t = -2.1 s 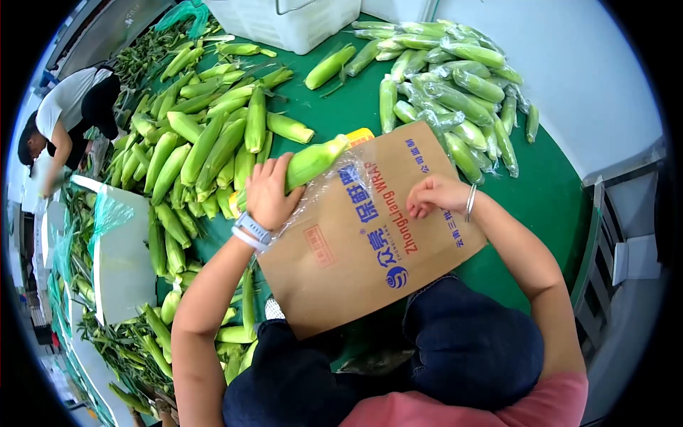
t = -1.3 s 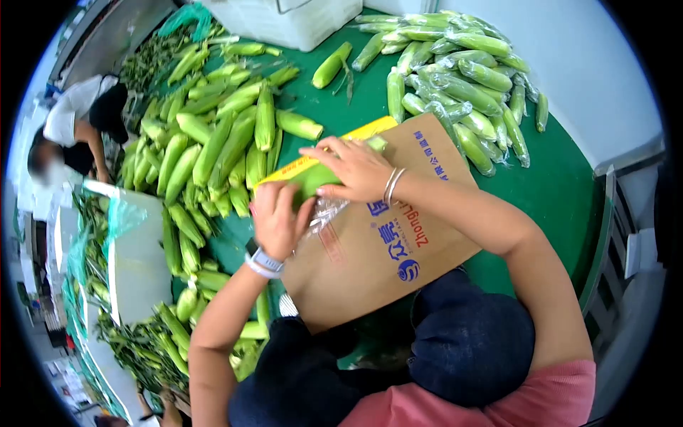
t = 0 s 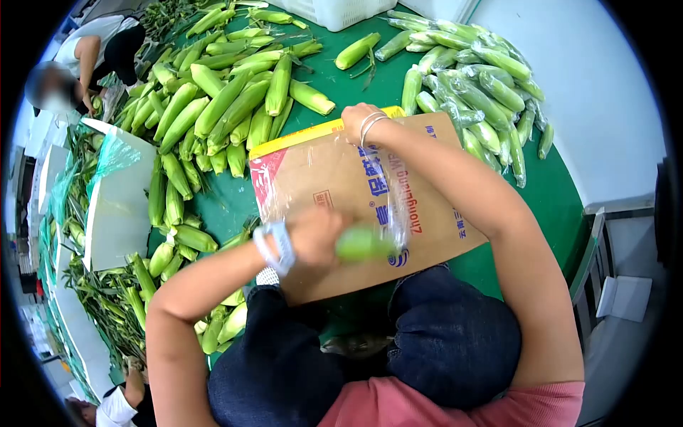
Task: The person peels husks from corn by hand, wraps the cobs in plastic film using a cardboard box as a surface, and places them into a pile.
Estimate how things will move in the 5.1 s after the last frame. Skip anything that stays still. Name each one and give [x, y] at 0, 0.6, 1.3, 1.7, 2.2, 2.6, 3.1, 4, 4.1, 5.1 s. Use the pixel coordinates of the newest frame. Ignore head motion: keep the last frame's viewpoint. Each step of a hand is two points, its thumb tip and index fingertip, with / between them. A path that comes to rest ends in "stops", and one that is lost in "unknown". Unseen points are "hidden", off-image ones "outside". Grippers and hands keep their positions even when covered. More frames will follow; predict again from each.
green ear of corn: [357, 243] [208, 257] [255, 254] [301, 245] [460, 86] hidden hidden hidden hidden hidden
green ear of corn: hidden hidden [173, 252] [173, 252] [195, 233] [237, 124] [356, 158] [333, 295] [336, 271] [243, 307]
left hand: [334, 262]/[340, 233] [185, 273]/[236, 248] [215, 228]/[216, 212] [278, 209]/[303, 221] [197, 222]/[194, 234] [248, 182]/[229, 146] [315, 193]/[326, 155] [278, 307]/[296, 303] [337, 298]/[343, 265] [242, 290]/[280, 283]
right hand: [356, 136]/[354, 129] [356, 163]/[349, 151] [299, 291]/[295, 256] [343, 199]/[327, 192] [457, 97]/[465, 94] [380, 191]/[396, 195] [353, 150]/[347, 146] [351, 290]/[329, 264] [342, 251]/[322, 232] [358, 144]/[361, 134]

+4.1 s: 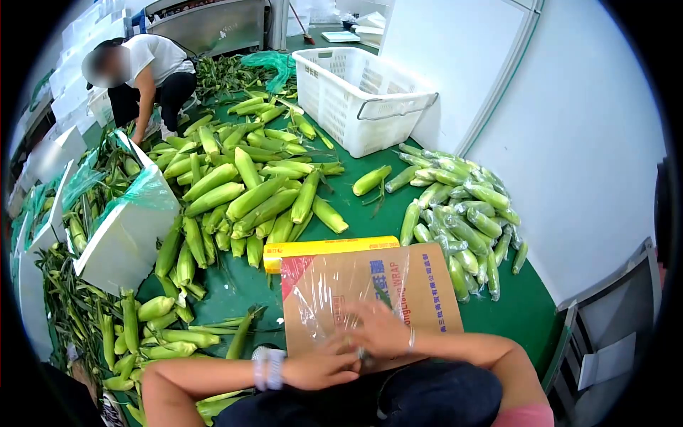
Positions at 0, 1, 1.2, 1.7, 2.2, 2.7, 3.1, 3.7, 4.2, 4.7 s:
green ear of corn: [357, 350] [293, 363] [298, 301] [344, 315] [494, 182] [494, 182] hidden hidden hidden hidden
green ear of corn: hidden hidden hidden hidden hidden [172, 345] [335, 242] [355, 261] [350, 325] [359, 295]
left hand: [352, 373]/[358, 349] [273, 356]/[298, 359] [306, 315]/[310, 294] [306, 294]/[303, 298] [192, 369]/[179, 356] [181, 355]/[167, 336] [339, 260]/[328, 229] [334, 290]/[332, 275] [288, 343]/[285, 350] [375, 343]/[384, 295]
right hand: [353, 341]/[339, 324] [371, 263]/[373, 255] [336, 318]/[334, 305] [384, 308]/[375, 297] [507, 191]/[520, 182] [413, 286]/[416, 267] [392, 284]/[400, 289] [357, 269]/[356, 248] [371, 337]/[357, 316] [355, 243]/[350, 234]

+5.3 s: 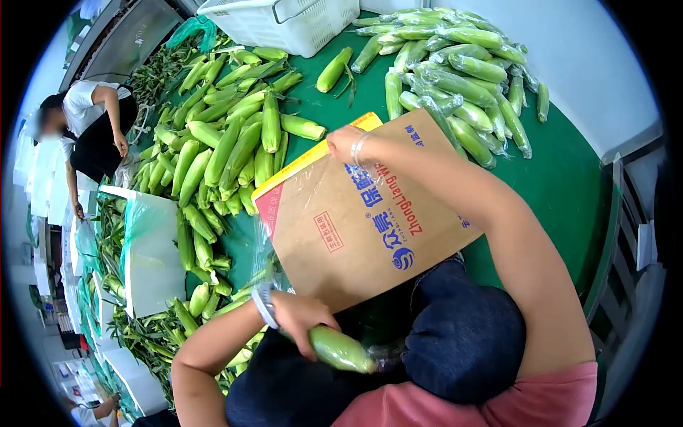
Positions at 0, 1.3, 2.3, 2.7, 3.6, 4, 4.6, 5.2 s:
green ear of corn: [333, 346] [450, 18] hidden hidden hidden hidden hidden hidden
green ear of corn: hidden [239, 305] [272, 239] [289, 248] [272, 263] [267, 150] [318, 176] [336, 278]
left hand: [314, 350]/[339, 331] [242, 314]/[234, 299] [243, 206]/[272, 203] [259, 208]/[292, 216] [242, 224]/[274, 228] [269, 186]/[242, 152] [309, 213]/[296, 198] [296, 293]/[298, 300]
right hand: [337, 156]/[332, 147] [466, 30]/[470, 14] [298, 282]/[278, 268] [291, 259]/[289, 263] [305, 312]/[291, 302] [375, 169]/[391, 162] [316, 191]/[303, 163] [370, 280]/[352, 253]

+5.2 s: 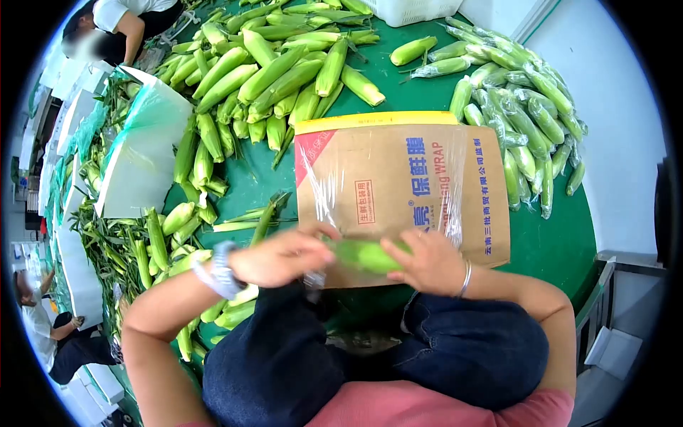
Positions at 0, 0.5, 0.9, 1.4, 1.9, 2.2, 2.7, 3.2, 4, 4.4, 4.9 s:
green ear of corn: [368, 255] [399, 155] [342, 299] [308, 200] [465, 125] [566, 120] hidden hidden hidden hidden hidden
green ear of corn: hidden hidden hidden [179, 268] [179, 268] [199, 248] [419, 122] [386, 132] [365, 155] [353, 255] [360, 177]
yellow roll of plastic film: [375, 120] [363, 119] [361, 117] [368, 121] [368, 121] [368, 121] [368, 121] [368, 121] [368, 121] [368, 121] [353, 123]
left hand: [327, 259]/[320, 266] [409, 189]/[407, 143] [318, 307]/[339, 285] [277, 170]/[263, 149] [221, 226]/[215, 219] [193, 257]/[186, 239] [379, 146]/[387, 109] [336, 172]/[317, 152] [301, 203]/[294, 203] [295, 273]/[294, 286] [393, 216]/[389, 165]
right hand: [395, 269]/[388, 235] [416, 125]/[419, 117] [420, 139]/[427, 136] [341, 259]/[346, 230] [492, 158]/[503, 139] [550, 138]/[556, 137] [475, 171]/[469, 179] [390, 145]/[385, 113] [401, 167]/[394, 138] [385, 266]/[376, 233] [380, 118]/[385, 104]

